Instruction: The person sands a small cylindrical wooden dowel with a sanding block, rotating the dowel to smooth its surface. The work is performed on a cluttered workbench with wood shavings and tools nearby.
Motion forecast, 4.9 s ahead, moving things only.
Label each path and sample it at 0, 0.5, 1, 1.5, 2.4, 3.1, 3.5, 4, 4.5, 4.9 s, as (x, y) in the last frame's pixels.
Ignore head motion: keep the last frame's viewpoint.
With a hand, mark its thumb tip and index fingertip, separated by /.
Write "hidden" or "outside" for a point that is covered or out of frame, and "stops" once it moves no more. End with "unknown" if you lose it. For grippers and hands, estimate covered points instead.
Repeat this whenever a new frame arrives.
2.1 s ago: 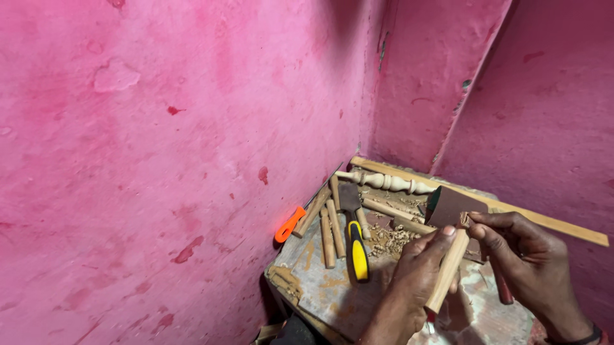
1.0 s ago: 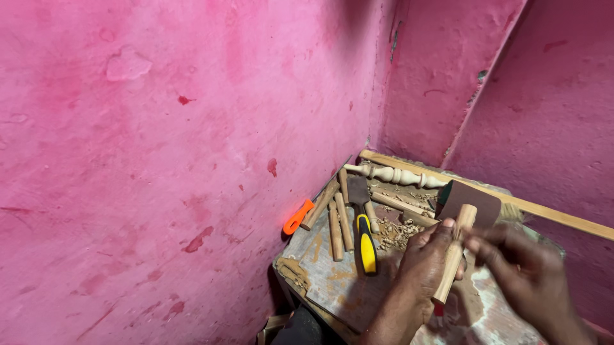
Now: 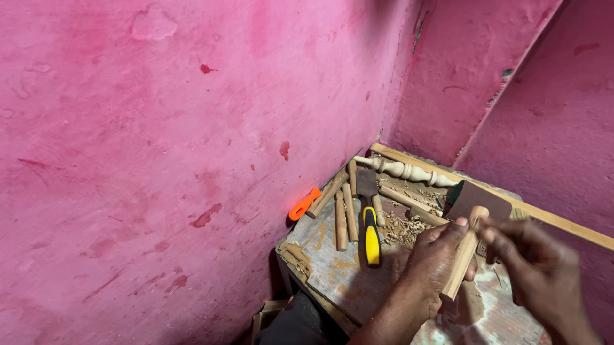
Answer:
short pale wooden dowel: (464, 253) (463, 252) (470, 255) (473, 263) (476, 255) (476, 249) (475, 250) (473, 253) (472, 256) (475, 257)
small sanding piece: (478, 223) (462, 246) (480, 232) (491, 215) (489, 220) (485, 221) (486, 217) (484, 220) (485, 227) (489, 225)
left hand: (459, 220)/(478, 236) (460, 216)/(476, 229) (466, 220)/(485, 235) (475, 224)/(489, 228) (476, 222)/(487, 220) (471, 219)/(484, 219) (474, 222)/(484, 220) (474, 220)/(486, 217) (473, 223)/(487, 226) (474, 222)/(487, 235)
right hand: (485, 242)/(480, 227) (488, 257)/(478, 239) (490, 252)/(488, 238) (507, 240)/(504, 224) (505, 245)/(500, 234) (499, 245)/(494, 229) (502, 243)/(499, 231) (493, 247)/(488, 238) (499, 246)/(494, 233) (503, 247)/(498, 235)

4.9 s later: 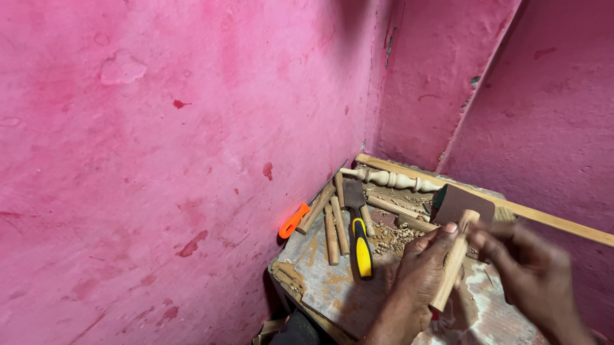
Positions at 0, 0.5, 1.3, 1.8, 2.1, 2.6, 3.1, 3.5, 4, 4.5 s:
small sanding piece: (466, 227) (458, 245) (458, 249) (451, 261) (461, 245) (450, 257) (459, 237) (462, 239) (467, 217) (464, 230)
right hand: (481, 248)/(476, 237) (477, 262)/(473, 244) (476, 258)/(470, 248) (475, 269)/(467, 258) (478, 255)/(472, 241) (475, 266)/(468, 254) (476, 259)/(470, 244) (477, 256)/(470, 242) (477, 252)/(471, 238) (483, 250)/(476, 233)

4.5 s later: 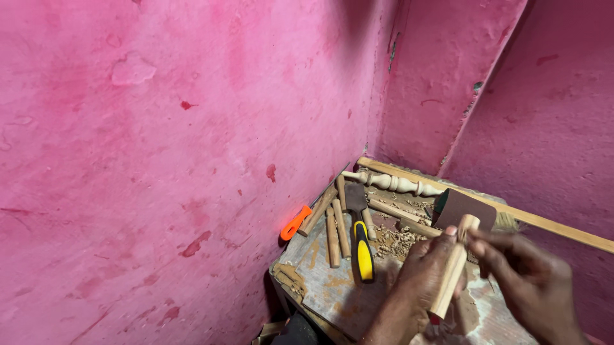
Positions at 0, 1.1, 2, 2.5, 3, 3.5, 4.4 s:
small sanding piece: (464, 236) (460, 239) (466, 225) (457, 253) (453, 264) (464, 237) (465, 226)
left hand: (452, 223)/(473, 244) (446, 227)/(468, 239) (448, 232)/(467, 244) (446, 230)/(466, 240) (447, 225)/(466, 218) (450, 226)/(470, 222) (448, 225)/(466, 246)
right hand: (483, 256)/(476, 238) (476, 262)/(469, 251) (483, 246)/(478, 233) (479, 265)/(471, 250) (477, 271)/(468, 254) (479, 260)/(472, 244) (483, 249)/(478, 236)

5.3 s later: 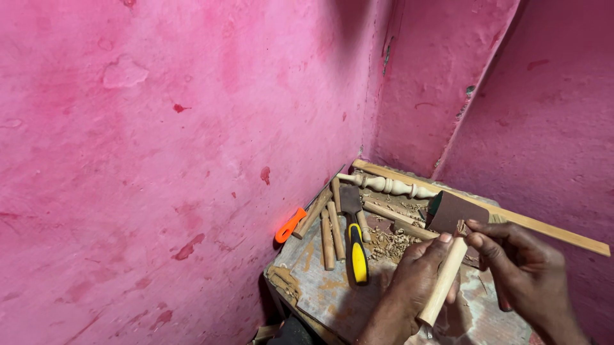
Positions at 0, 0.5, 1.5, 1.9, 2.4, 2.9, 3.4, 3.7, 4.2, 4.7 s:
short pale wooden dowel: (444, 278) (448, 270) (448, 237) (455, 225) (487, 264) (451, 257) (448, 258) (456, 267) (454, 265) (450, 263)
small sanding piece: (462, 228) (489, 228) (490, 239) (497, 238) (507, 238) (497, 234) (442, 277) (469, 233) (452, 264) (456, 251)
left hand: (445, 232)/(467, 250) (443, 232)/(460, 250) (466, 248)/(460, 228) (442, 229)/(424, 222) (485, 282)/(480, 249) (451, 236)/(466, 237) (439, 230)/(451, 210) (454, 235)/(470, 213) (447, 235)/(462, 217) (444, 233)/(460, 217)
right hand: (478, 256)/(472, 241) (505, 230)/(492, 228) (512, 244)/(494, 236) (516, 245)/(504, 236) (513, 236)/(500, 252) (522, 249)/(511, 237) (469, 290)/(459, 273) (483, 249)/(477, 242) (473, 269)/(467, 257) (471, 266)/(465, 261)

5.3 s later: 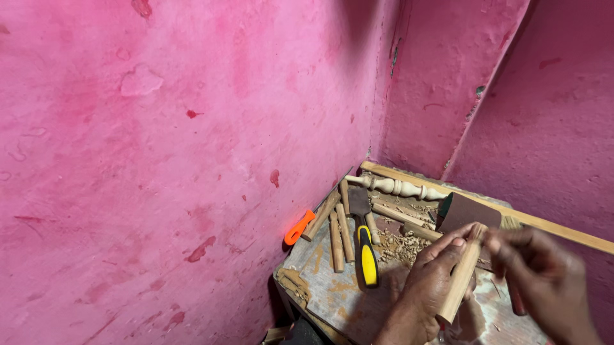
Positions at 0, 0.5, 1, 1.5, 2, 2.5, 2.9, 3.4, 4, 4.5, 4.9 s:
short pale wooden dowel: (462, 274) (454, 268) (458, 266) (457, 274) (459, 270) (456, 264) (454, 268) (456, 267) (461, 289) (462, 268) (460, 265)
small sanding piece: (480, 235) (453, 269) (467, 238) (471, 231) (457, 269) (452, 275) (451, 277) (467, 242) (477, 237) (474, 243) (466, 249)
left hand: (460, 241)/(477, 229) (447, 235)/(461, 223) (453, 234)/(466, 216) (460, 238)/(470, 220) (454, 236)/(466, 216) (450, 232)/(463, 213) (451, 232)/(462, 216) (453, 231)/(467, 219) (476, 252)/(491, 244) (459, 234)/(475, 221) (456, 232)/(471, 220)
right hand: (494, 242)/(487, 233) (474, 276)/(468, 263) (485, 263)/(481, 256) (488, 251)/(483, 246) (474, 276)/(473, 266) (473, 286)/(468, 277) (470, 284)/(466, 276) (482, 264)/(478, 259) (494, 250)/(490, 236) (492, 258)/(484, 247) (485, 267)/(478, 250)

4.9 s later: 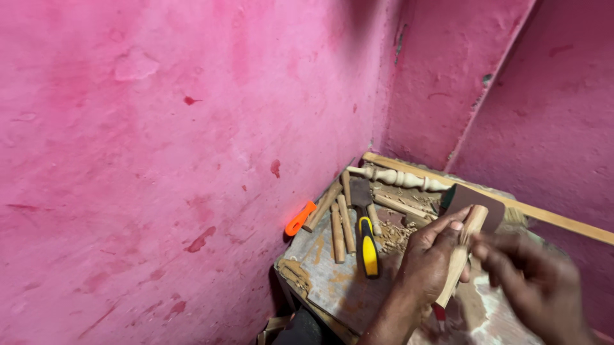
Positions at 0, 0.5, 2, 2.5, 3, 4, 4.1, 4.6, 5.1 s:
short pale wooden dowel: (460, 257) (458, 260) (460, 248) (459, 259) (462, 263) (463, 257) (460, 268) (464, 256) (458, 241)
small sanding piece: (467, 241) (472, 219) (471, 227) (475, 215) (473, 233) (467, 238) (479, 219) (459, 258) (439, 284)
left hand: (457, 223)/(472, 211) (459, 224)/(474, 211) (458, 219)/(468, 209) (460, 227)/(472, 215) (466, 227)/(476, 214) (457, 223)/(470, 215) (462, 228)/(477, 228) (464, 223)/(483, 214) (452, 215)/(465, 207)
right hand: (485, 259)/(479, 242) (491, 246)/(486, 234) (485, 253)/(482, 242) (491, 235)/(488, 222) (491, 251)/(485, 238) (484, 262)/(476, 245) (498, 241)/(491, 227) (478, 275)/(472, 256) (451, 292)/(451, 284)

